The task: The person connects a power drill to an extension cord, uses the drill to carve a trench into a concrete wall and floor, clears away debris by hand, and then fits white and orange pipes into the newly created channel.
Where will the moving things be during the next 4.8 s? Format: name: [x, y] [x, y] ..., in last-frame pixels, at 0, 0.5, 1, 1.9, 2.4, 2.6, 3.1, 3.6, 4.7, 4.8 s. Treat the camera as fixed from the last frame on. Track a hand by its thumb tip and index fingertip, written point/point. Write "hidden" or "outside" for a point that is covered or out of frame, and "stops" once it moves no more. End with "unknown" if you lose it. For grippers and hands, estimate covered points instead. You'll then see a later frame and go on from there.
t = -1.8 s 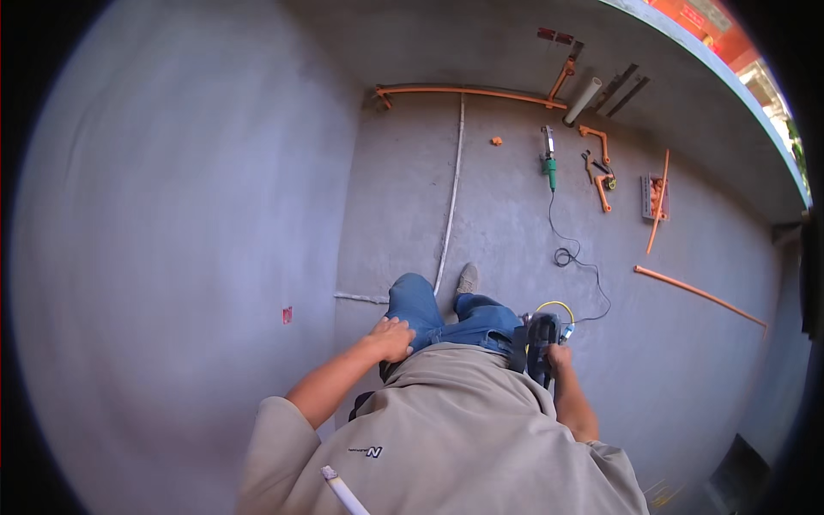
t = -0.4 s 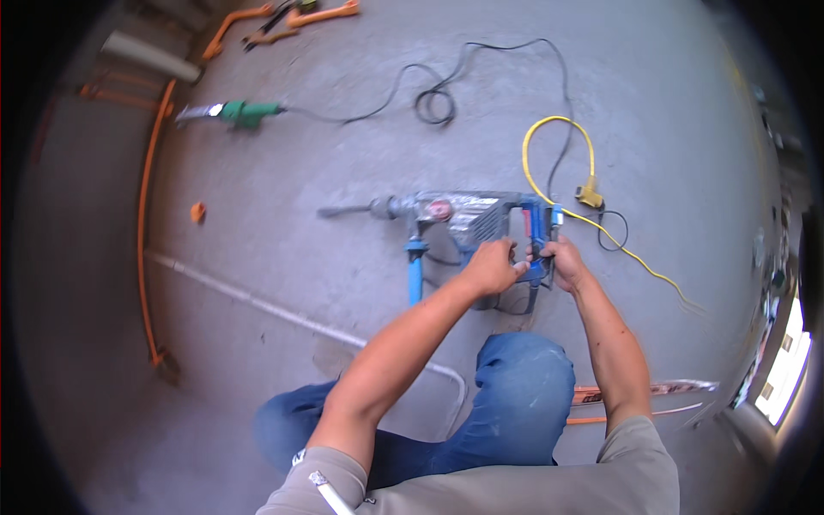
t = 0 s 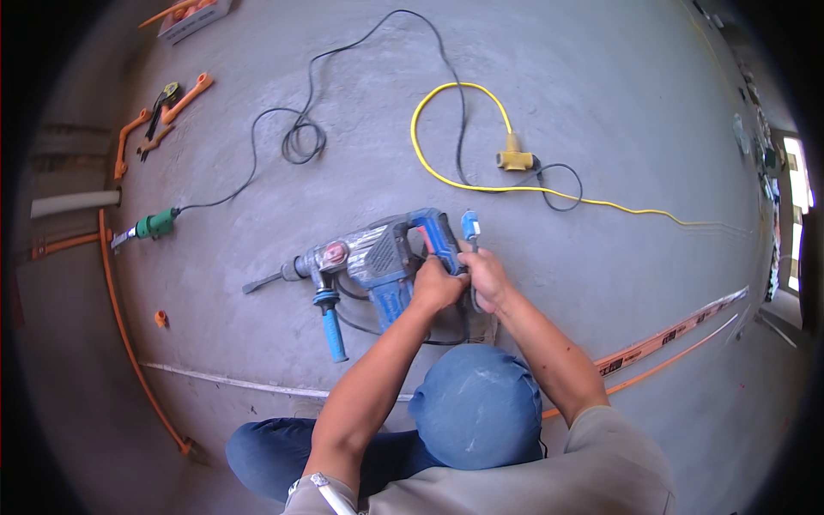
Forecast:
blue and gray hammer drill: [376, 257] [402, 264] [391, 260] [397, 271] stops
blue power plug: [470, 225] [510, 250] [536, 267] [507, 181] [519, 244] [526, 258] [556, 270] [544, 255] stops
yellow extension cord socket: [515, 158] [515, 158] [515, 158] [527, 173] [515, 224] [520, 238] [501, 214] [515, 217] stops
left hand: [467, 272]/[441, 261] [498, 248]/[489, 232] [469, 252]/[445, 253] [468, 272]/[440, 266] [488, 204]/[502, 220] [511, 213]/[525, 225] [503, 203]/[495, 197] [519, 208]/[507, 202] [527, 217]/[516, 206] [527, 217]/[516, 206]
right hand: [459, 252]/[446, 246] [505, 265]/[492, 272] [545, 283]/[534, 285] [527, 175]/[528, 151] [527, 246]/[522, 201] [530, 259]/[524, 214] [562, 282]/[568, 263] [543, 267]/[551, 280] [539, 262]/[544, 276] [540, 261]/[544, 275]

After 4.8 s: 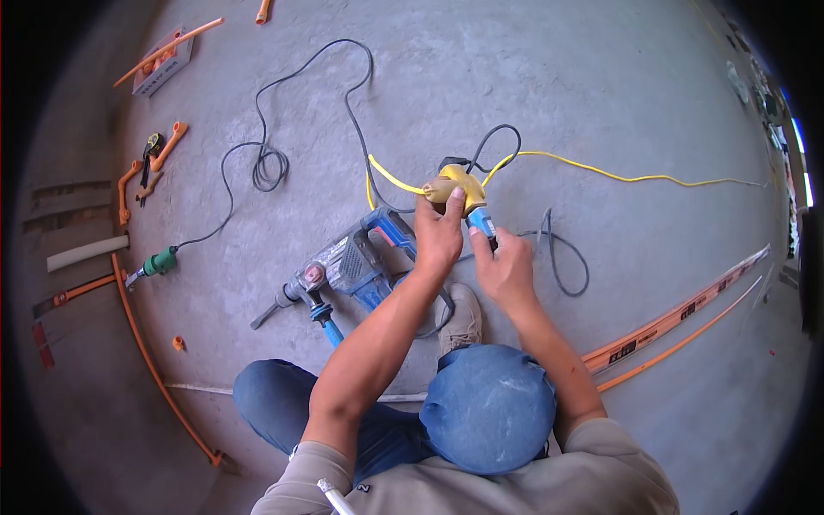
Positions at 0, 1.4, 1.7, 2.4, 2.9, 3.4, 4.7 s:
blue and gray hammer drill: [350, 267] [361, 266] [317, 318] [206, 438] [156, 451] [179, 414] [185, 385]
blue power plug: [479, 221] [485, 196] stops
yellow extension cord socket: [460, 188] [489, 157] stops
left hand: [457, 185]/[448, 176] [322, 352]/[325, 342] [337, 338]/[350, 319] [234, 404]/[247, 408] [186, 415]/[199, 418] [188, 414]/[200, 418] [195, 393]/[209, 399]
right hand: [473, 230]/[486, 245] [410, 235]/[414, 232] [381, 272]/[383, 259] [219, 453]/[213, 410] [153, 473]/[149, 440] [166, 438]/[162, 421] [194, 363]/[197, 359]

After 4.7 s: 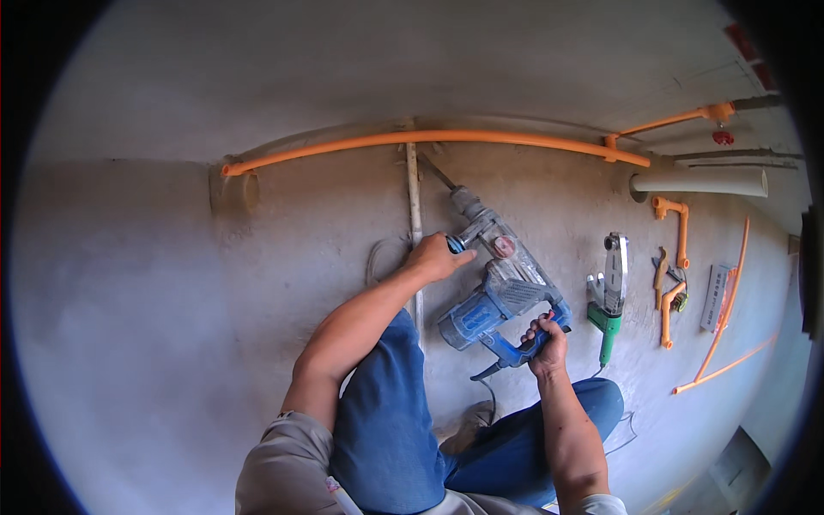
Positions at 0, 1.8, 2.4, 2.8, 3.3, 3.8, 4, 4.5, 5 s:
blue and gray hammer drill: [512, 281] [521, 308] [480, 315] [442, 314] [440, 313] [428, 317] [437, 325] [432, 299] [428, 294]
left hand: [474, 252]/[447, 250] [477, 276]/[458, 272] [434, 278]/[416, 277] [407, 268]/[389, 260] [414, 269]/[400, 251] [414, 268]/[401, 254] [424, 277]/[408, 264] [419, 254]/[402, 233] [415, 249]/[397, 232]
right hand: [541, 317]/[540, 313] [557, 350]/[556, 336] [510, 372]/[512, 356] [455, 376]/[458, 367] [445, 369]/[450, 361] [438, 363]/[443, 352] [445, 371]/[450, 360] [439, 343]/[441, 337] [434, 339]/[437, 330]

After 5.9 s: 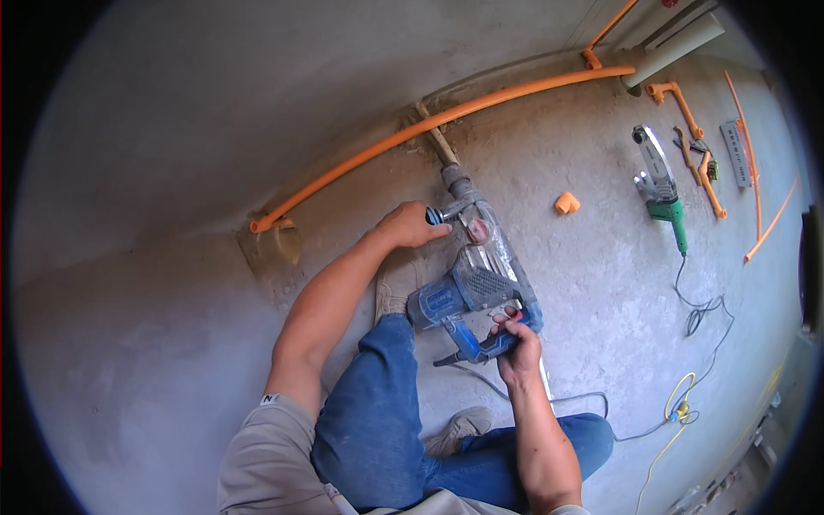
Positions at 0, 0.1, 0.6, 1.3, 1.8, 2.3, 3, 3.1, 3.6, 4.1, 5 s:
blue and gray hammer drill: [485, 274] [484, 273] [493, 290] [492, 288] [485, 281] [491, 288] [492, 288] [496, 288] [499, 275] [496, 276] [504, 256]
left hand: [449, 228]/[424, 221] [445, 226]/[420, 221] [457, 246]/[435, 241] [455, 247]/[428, 237] [450, 238]/[421, 224] [454, 243]/[430, 234] [454, 245]/[433, 237] [458, 245]/[438, 237] [462, 243]/[461, 245] [471, 247]/[480, 245] [479, 238]/[482, 245]
right hand: [508, 320]/[508, 305] [509, 319]/[508, 303] [520, 339]/[521, 323] [521, 335]/[523, 325] [516, 329]/[516, 320] [520, 334]/[519, 317] [517, 341]/[520, 325] [518, 340]/[521, 326] [501, 364]/[512, 349] [505, 371]/[517, 345] [519, 345]/[535, 334]

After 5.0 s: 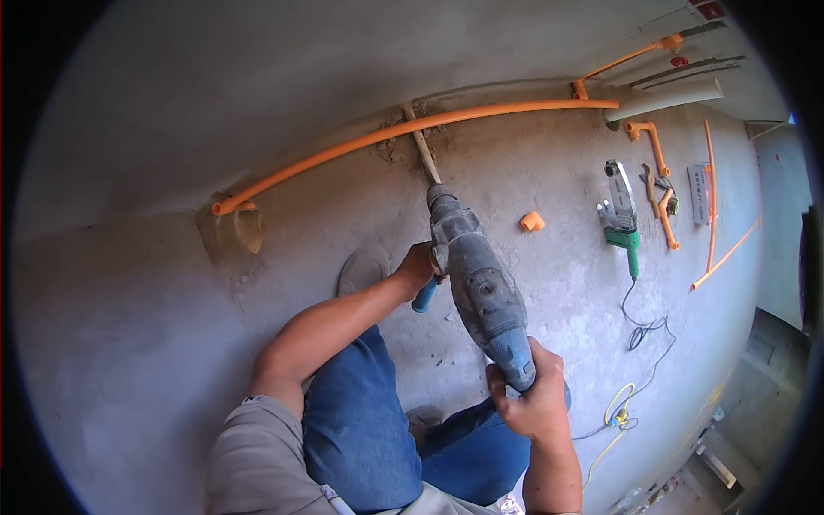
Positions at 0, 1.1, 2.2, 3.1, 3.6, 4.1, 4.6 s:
blue and gray hammer drill: [476, 277] [483, 294] [476, 265] [468, 274] [455, 261] [449, 244] [448, 276]
left hand: [445, 251]/[448, 258] [442, 258]/[452, 266] [431, 233]/[445, 235] [431, 239]/[441, 246] [433, 235]/[437, 231] [410, 206]/[420, 212] [429, 250]/[434, 239]
right hand: [495, 370]/[511, 361] [496, 391]/[509, 381] [503, 351]/[514, 347] [483, 368]/[497, 356] [462, 357]/[480, 345] [460, 326]/[474, 316] [450, 388]/[470, 357]

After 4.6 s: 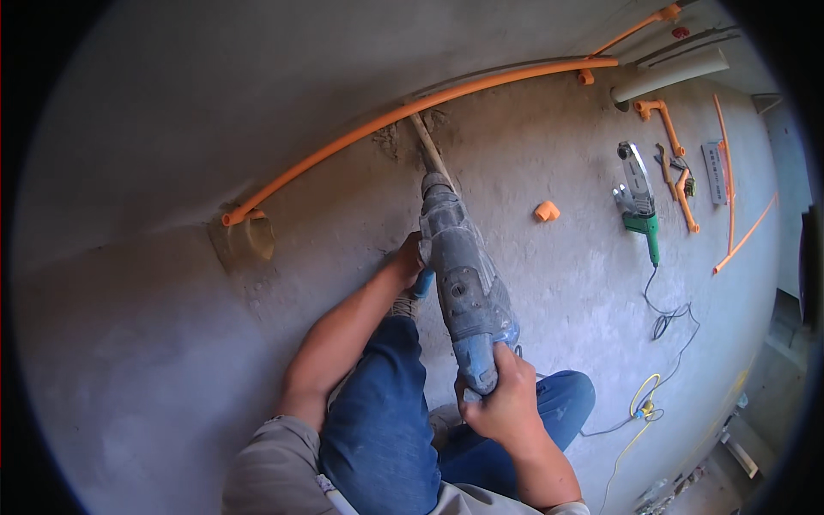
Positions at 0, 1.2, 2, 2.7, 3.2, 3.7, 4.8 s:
blue and gray hammer drill: [461, 273] [494, 301] [532, 252] [531, 248] [537, 230] [537, 253] [538, 234]
left hand: [443, 246]/[447, 235] [452, 252]/[455, 263] [484, 226]/[487, 231] [480, 219]/[487, 227] [482, 199]/[485, 205] [484, 223]/[491, 229] [481, 211]/[489, 215]
right hand: [464, 388]/[484, 356] [503, 402]/[513, 391] [570, 332]/[577, 321] [572, 323]/[575, 311] [574, 293]/[576, 285] [580, 326]/[580, 315] [581, 306]/[582, 297]

